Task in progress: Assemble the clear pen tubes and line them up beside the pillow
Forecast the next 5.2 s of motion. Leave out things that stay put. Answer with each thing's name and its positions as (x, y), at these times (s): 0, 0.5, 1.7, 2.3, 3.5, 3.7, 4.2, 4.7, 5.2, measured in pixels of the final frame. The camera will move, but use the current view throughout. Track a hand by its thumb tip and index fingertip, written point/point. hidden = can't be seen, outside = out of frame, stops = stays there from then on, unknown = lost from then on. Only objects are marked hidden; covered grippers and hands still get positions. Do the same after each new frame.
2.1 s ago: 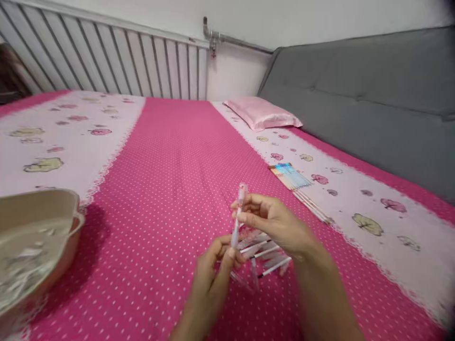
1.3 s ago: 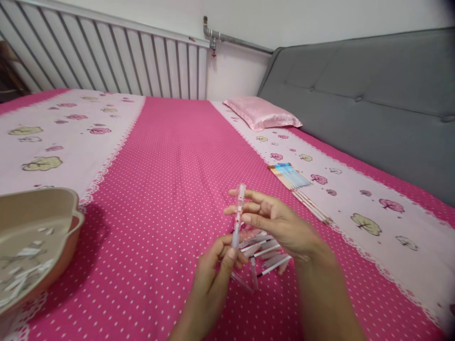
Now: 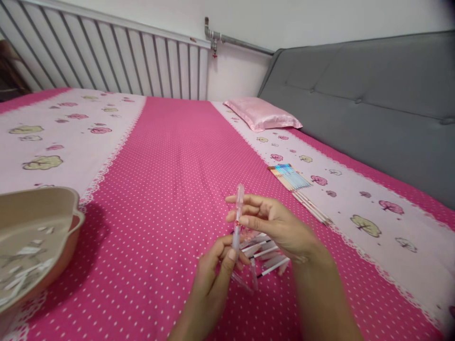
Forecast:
assembled pink patterned pen: (237, 218) (241, 220) (237, 219) (239, 222) (234, 220) (233, 222) (231, 224) (231, 220) (212, 206)
left hand: (235, 250)/(246, 258) (241, 253)/(248, 250) (239, 251)/(245, 250) (242, 252)/(247, 250) (239, 248)/(245, 249) (241, 249)/(244, 250) (243, 250)/(241, 251) (241, 250)/(237, 243) (228, 239)/(228, 233)
right hand: (237, 220)/(226, 199) (233, 225)/(229, 203) (235, 219)/(228, 200) (233, 228)/(231, 214) (229, 224)/(228, 208) (230, 226)/(227, 210) (230, 229)/(225, 216) (228, 223)/(229, 202) (217, 230)/(213, 219)

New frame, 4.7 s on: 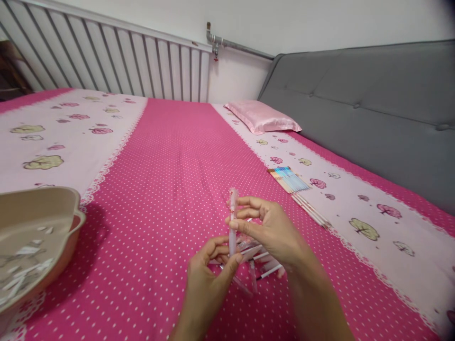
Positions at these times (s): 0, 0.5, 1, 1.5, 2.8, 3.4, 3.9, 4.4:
assembled pink patterned pen: (232, 222) (213, 208) (235, 191) (313, 193) (314, 203) (316, 209) stops
left hand: (241, 252)/(237, 244) (228, 241)/(228, 235) (229, 240)/(225, 234) (231, 243)/(228, 239) (231, 243)/(228, 240) (227, 240)/(222, 236) (214, 239)/(208, 234) (215, 264)/(211, 253)
right hand: (228, 225)/(229, 204) (218, 232)/(214, 220) (234, 213)/(231, 204) (317, 204)/(314, 199) (324, 212)/(319, 207) (320, 203)/(318, 198) (258, 203)/(255, 196) (258, 224)/(258, 222)

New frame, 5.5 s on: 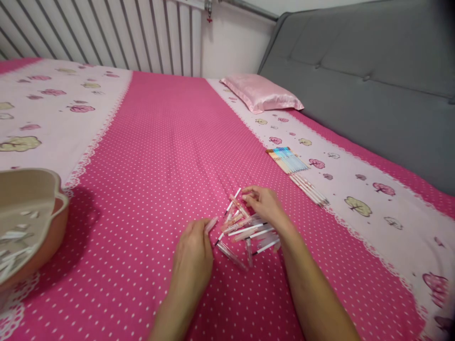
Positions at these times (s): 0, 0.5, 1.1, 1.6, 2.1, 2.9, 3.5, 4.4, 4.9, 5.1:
clear pen tube: (210, 225) hidden hidden (210, 226) (209, 226) (210, 219) (221, 229) (214, 222) stops
white pen refill with dark tip: (267, 246) (267, 246) (267, 246) (267, 246) (267, 246) (267, 246) (274, 249) (261, 237) (242, 209) (242, 212)
left hand: (206, 228)/(212, 222) (230, 259)/(232, 222) (222, 239)/(221, 217) (210, 237)/(206, 218) (200, 234)/(205, 226) (209, 225)/(213, 218) (215, 234)/(222, 239) (211, 229)/(217, 229) (205, 228)/(212, 222) (206, 229)/(214, 223)
right hand: (245, 197)/(241, 194) (272, 205)/(281, 218) (256, 201)/(259, 207) (265, 199)/(265, 201) (273, 246)/(267, 235) (273, 236)/(269, 233) (295, 244)/(284, 233) (274, 228)/(272, 232) (258, 207)/(256, 208) (258, 208)/(256, 210)

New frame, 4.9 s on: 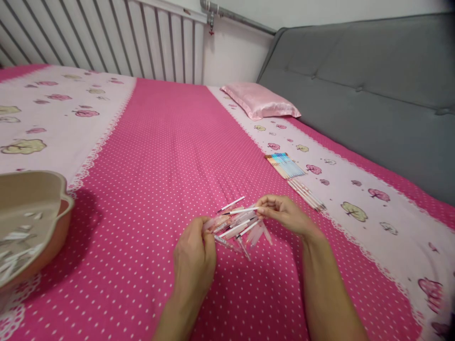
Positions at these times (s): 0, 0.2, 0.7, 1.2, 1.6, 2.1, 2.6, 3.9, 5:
clear pen tube: (211, 224) (212, 224) (216, 226) (221, 228) (220, 232) (222, 232) (216, 227) (212, 225) (211, 225)
white pen refill with dark tip: (242, 211) (241, 213) (240, 215) (247, 208) (241, 212) (232, 220) (224, 214) (219, 212) (218, 212)
left hand: (206, 231)/(212, 225) (207, 231)/(214, 226) (211, 233)/(218, 223) (221, 233)/(226, 223) (224, 233)/(230, 223) (227, 233)/(232, 225) (221, 230)/(225, 221) (216, 227)/(219, 218) (217, 227)/(220, 219)
right hand: (257, 210)/(255, 212) (257, 211)/(255, 214) (256, 210)/(255, 211) (262, 198)/(258, 193) (257, 198)/(250, 192) (248, 204)/(241, 192) (269, 238)/(267, 228) (238, 210)/(230, 205) (232, 218)/(226, 221)

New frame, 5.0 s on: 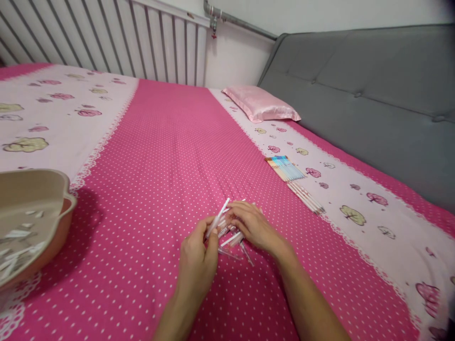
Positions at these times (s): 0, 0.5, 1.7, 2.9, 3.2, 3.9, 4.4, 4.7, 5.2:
clear pen tube: (213, 226) (213, 226) (215, 226) (216, 225) (217, 224) (222, 225) (222, 225) (223, 227) (222, 230)
pink patterned pen barrel: hidden (238, 203) (250, 202) (255, 197) (252, 199) (246, 204) stops
right hand: (233, 219)/(227, 222) (244, 203)/(241, 192) (250, 201)/(254, 202) (255, 196)/(248, 195) (251, 198)/(244, 199) (245, 202)/(237, 204) (245, 204)/(237, 205) (240, 208)/(235, 206) (236, 214)/(235, 208)

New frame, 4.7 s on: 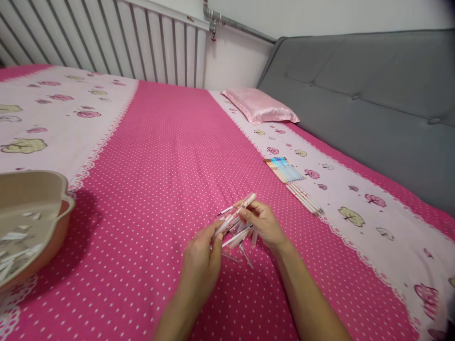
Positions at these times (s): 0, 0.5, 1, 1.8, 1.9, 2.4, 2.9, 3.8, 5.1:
clear pen tube: (222, 228) (221, 231) (224, 231) (231, 231) stops
left hand: (222, 233)/(228, 222) (224, 234)/(229, 223) (224, 233)/(230, 230) (229, 235)/(234, 248) (228, 234)/(234, 250) (228, 233)/(236, 264) (236, 241)/(237, 243) stops
right hand: (239, 210)/(234, 208) (235, 215)/(234, 210) (237, 218)/(235, 208) (239, 222)/(236, 210) (240, 222)/(235, 209) (242, 224)/(235, 206) (240, 223)/(239, 216) (241, 220)/(237, 201) (239, 221)/(237, 212)

